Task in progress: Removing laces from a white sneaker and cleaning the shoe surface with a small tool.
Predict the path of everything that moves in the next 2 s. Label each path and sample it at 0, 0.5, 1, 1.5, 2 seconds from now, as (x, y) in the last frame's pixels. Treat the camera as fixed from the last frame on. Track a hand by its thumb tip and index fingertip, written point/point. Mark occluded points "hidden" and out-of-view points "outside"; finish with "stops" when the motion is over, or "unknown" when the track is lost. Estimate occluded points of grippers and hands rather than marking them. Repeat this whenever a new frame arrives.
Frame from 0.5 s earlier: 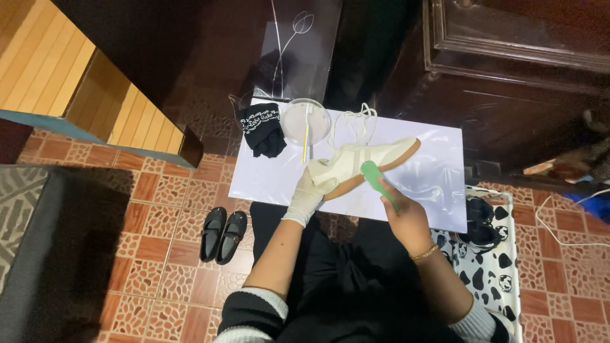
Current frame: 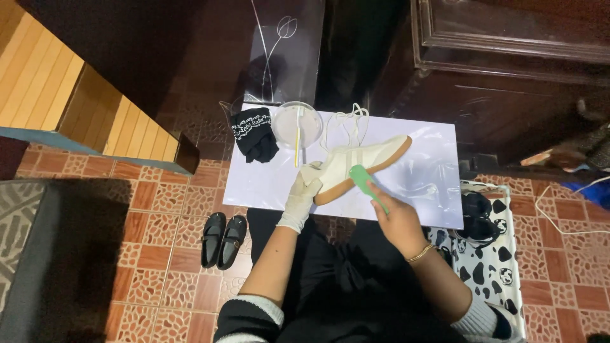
white sneaker with gum sole: (355, 166) (355, 171) (359, 173) (362, 176) (365, 179)
green cleaning brush: (366, 184) (373, 183) (375, 182) (388, 174) (396, 177)
left hand: (324, 176)/(315, 163) (335, 178)/(319, 161) (339, 181)/(320, 160) (344, 187)/(331, 162) (352, 190)/(351, 165)
right hand: (376, 204)/(371, 184) (382, 203)/(378, 183) (385, 202)/(380, 183) (393, 190)/(389, 173) (399, 198)/(396, 175)

